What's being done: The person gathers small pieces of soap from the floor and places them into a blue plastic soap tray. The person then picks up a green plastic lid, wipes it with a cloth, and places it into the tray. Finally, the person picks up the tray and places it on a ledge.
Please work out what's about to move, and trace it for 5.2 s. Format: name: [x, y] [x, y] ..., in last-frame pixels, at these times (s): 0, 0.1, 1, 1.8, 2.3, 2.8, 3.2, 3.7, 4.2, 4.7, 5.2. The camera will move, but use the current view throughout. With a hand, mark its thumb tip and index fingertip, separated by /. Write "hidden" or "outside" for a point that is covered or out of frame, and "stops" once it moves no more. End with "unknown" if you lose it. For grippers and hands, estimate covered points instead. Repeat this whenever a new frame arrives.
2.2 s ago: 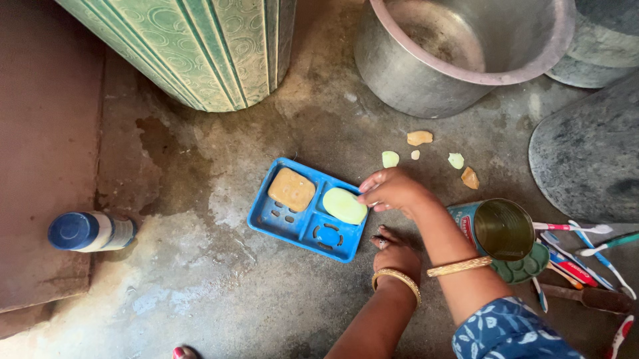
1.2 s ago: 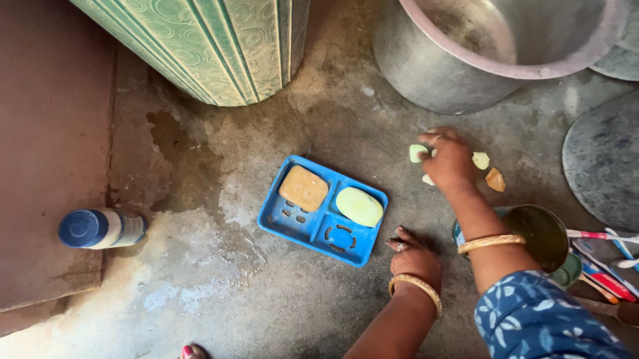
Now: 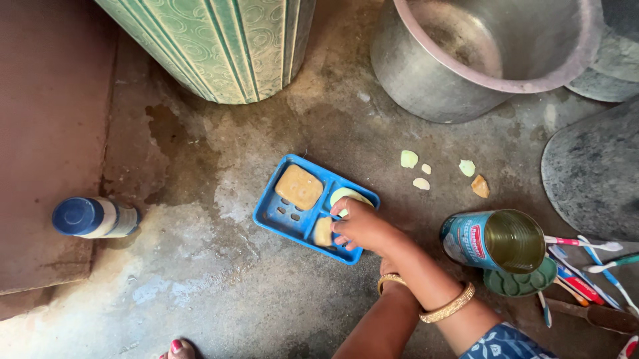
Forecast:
pointed orange soap piece: [480, 186] [480, 186] hidden [383, 226] [332, 253] [335, 248] stops
larger pale green soap piece: [408, 159] [408, 159] [408, 159] [408, 159] [408, 159] [408, 159] [392, 167] [380, 192] [366, 220] [334, 245] [328, 253]
left hand: [419, 268]/[393, 234] [416, 268]/[392, 235] [406, 274]/[396, 245] [398, 304]/[392, 268] [265, 202]/[257, 201] [287, 194]/[276, 175] [305, 191]/[302, 174] [279, 210]/[249, 192] [328, 269]/[252, 232] [315, 259]/[254, 230] [311, 260]/[251, 232]
right hand: [331, 226]/[331, 216] [337, 229]/[332, 217] [468, 186]/[474, 182] [390, 211]/[388, 204] [344, 242]/[345, 234] [407, 184]/[409, 168] [397, 173]/[392, 154] [393, 201]/[393, 190] [382, 219]/[380, 206] [353, 240]/[354, 230] [344, 251]/[331, 232]

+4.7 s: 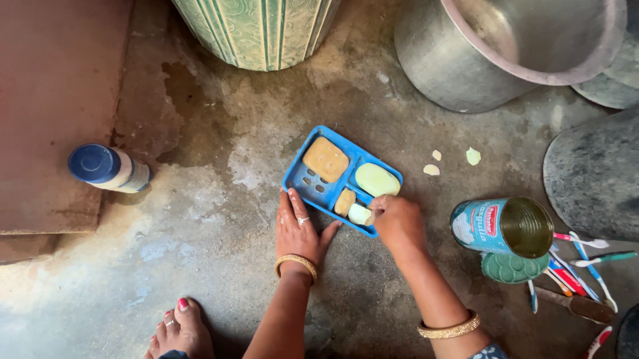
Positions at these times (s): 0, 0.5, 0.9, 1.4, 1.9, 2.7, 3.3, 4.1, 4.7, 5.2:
smaller pale green soap piece: [473, 157] [473, 157] [471, 157] [460, 158] [435, 180] [351, 218] stops
white soap sliver: [431, 170] [431, 170] [431, 170] [431, 170] [431, 170] [431, 170] [412, 189] [389, 199] [370, 207] [357, 204]
right hand: [375, 212]/[375, 203] [367, 219]/[358, 201] [451, 174]/[461, 156] [454, 161]/[464, 153] [427, 180]/[431, 172] [411, 189]/[415, 185] [406, 197]/[413, 183] [398, 206]/[405, 195] [372, 204]/[375, 196] [373, 195]/[377, 193]

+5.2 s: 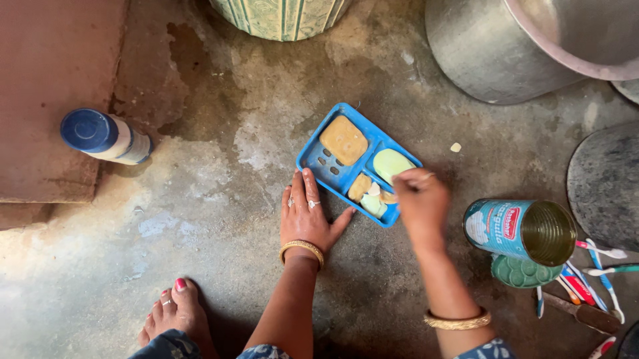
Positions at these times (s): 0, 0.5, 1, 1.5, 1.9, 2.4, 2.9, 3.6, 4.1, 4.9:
blue plastic soap tray: [359, 165] [359, 165] [359, 165] [359, 165] [359, 165] [359, 165] [369, 162] [369, 174] stops
tiny cream soap chip: [455, 148] [457, 153] [417, 178] [384, 200] [372, 201] stops
green oval scrub brush: [525, 272] [525, 272] [525, 272] [525, 272] [525, 272] [525, 272] [525, 272] [525, 272] [525, 272] [601, 284]
left hand: [351, 211]/[303, 170] [353, 211]/[305, 169] [351, 211]/[303, 169] [351, 211]/[303, 168] [351, 211]/[303, 169] [354, 211]/[302, 171] [356, 213]/[302, 174] [353, 210]/[301, 174] [438, 260]/[433, 270] [498, 258]/[484, 270]
right hand: [396, 179]/[399, 177] [455, 156]/[456, 143] [434, 185]/[440, 178] [386, 195]/[388, 185] [386, 193]/[383, 189] [405, 209]/[403, 209] [420, 185]/[425, 179] [560, 223]/[558, 212] [503, 232]/[495, 233] [633, 290]/[603, 268]

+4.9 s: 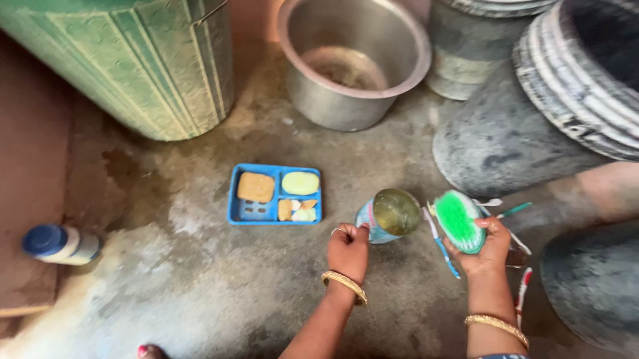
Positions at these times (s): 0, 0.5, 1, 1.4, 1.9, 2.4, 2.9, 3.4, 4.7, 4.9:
green oval scrub brush: [458, 221] [412, 237] [380, 229] [356, 234] [317, 224] [274, 208] [242, 195] [300, 221] [341, 249] [342, 270]
small yellowish soap scrap: hidden [381, 215] [381, 215] [363, 211] [339, 215] [327, 212] [311, 213] hidden hidden hidden
left hand: [364, 224]/[360, 237] [371, 222]/[386, 216] [367, 227]/[382, 214] [350, 235]/[346, 198] [328, 245]/[312, 204] [291, 226]/[275, 192] [259, 206]/[238, 183] [290, 213]/[311, 218] [349, 251]/[338, 222] [350, 246]/[338, 217]
right hand: [476, 217]/[463, 211] [446, 243]/[417, 228] [410, 239]/[401, 228] [360, 221]/[365, 209] [339, 213]/[343, 206] [330, 206]/[330, 205] [320, 206]/[317, 200] [399, 212]/[399, 215] [333, 251]/[342, 228] [330, 243]/[340, 221]

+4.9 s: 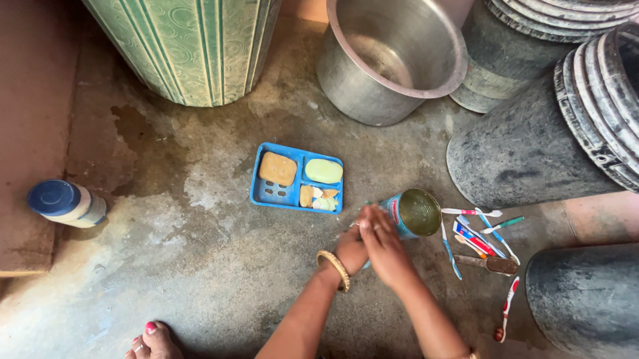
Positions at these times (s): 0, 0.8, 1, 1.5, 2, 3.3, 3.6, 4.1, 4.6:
green oval scrub brush: [366, 254] [376, 242] [374, 245] [377, 254] [368, 238] [366, 254] [364, 251] [372, 220] [378, 223]
left hand: [380, 233]/[368, 202] [372, 217]/[363, 233] [371, 216]/[359, 231] [377, 230]/[371, 219] [356, 206]/[370, 221] [364, 209]/[382, 213] [361, 208]/[387, 217] [348, 194]/[374, 204] [355, 198]/[381, 210]
right hand: [363, 226]/[370, 206] [410, 210]/[412, 217] [415, 211]/[416, 215] [414, 218]/[404, 224] [361, 262]/[364, 237] [362, 243]/[373, 215] [361, 247]/[369, 217] [361, 257]/[376, 231] [360, 255]/[365, 223]

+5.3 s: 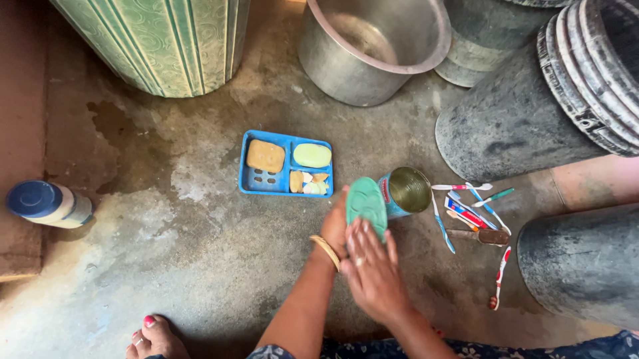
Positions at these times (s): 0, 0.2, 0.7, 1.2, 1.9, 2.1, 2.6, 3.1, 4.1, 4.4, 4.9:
green oval scrub brush: [366, 210] [368, 223] [371, 212] [378, 216] [388, 224] [370, 222] [365, 227] [369, 225] [373, 246] [375, 246] [375, 227]
left hand: [344, 189]/[368, 192] [359, 196]/[377, 200] [355, 202]/[357, 195] [404, 214]/[397, 197] [410, 202]/[382, 202] [375, 209]/[378, 210] [356, 204]/[358, 208] [371, 214]/[356, 197] [372, 209]/[375, 222] [374, 208]/[380, 218] [367, 202]/[379, 209]
right hand: [345, 265]/[353, 229] [357, 257]/[372, 219] [365, 231]/[377, 207] [409, 220]/[388, 214] [414, 210]/[389, 213] [412, 200]/[403, 201] [383, 189]/[383, 195] [373, 219]/[368, 225] [379, 231]/[380, 212] [381, 226]/[394, 206] [370, 230]/[380, 205]

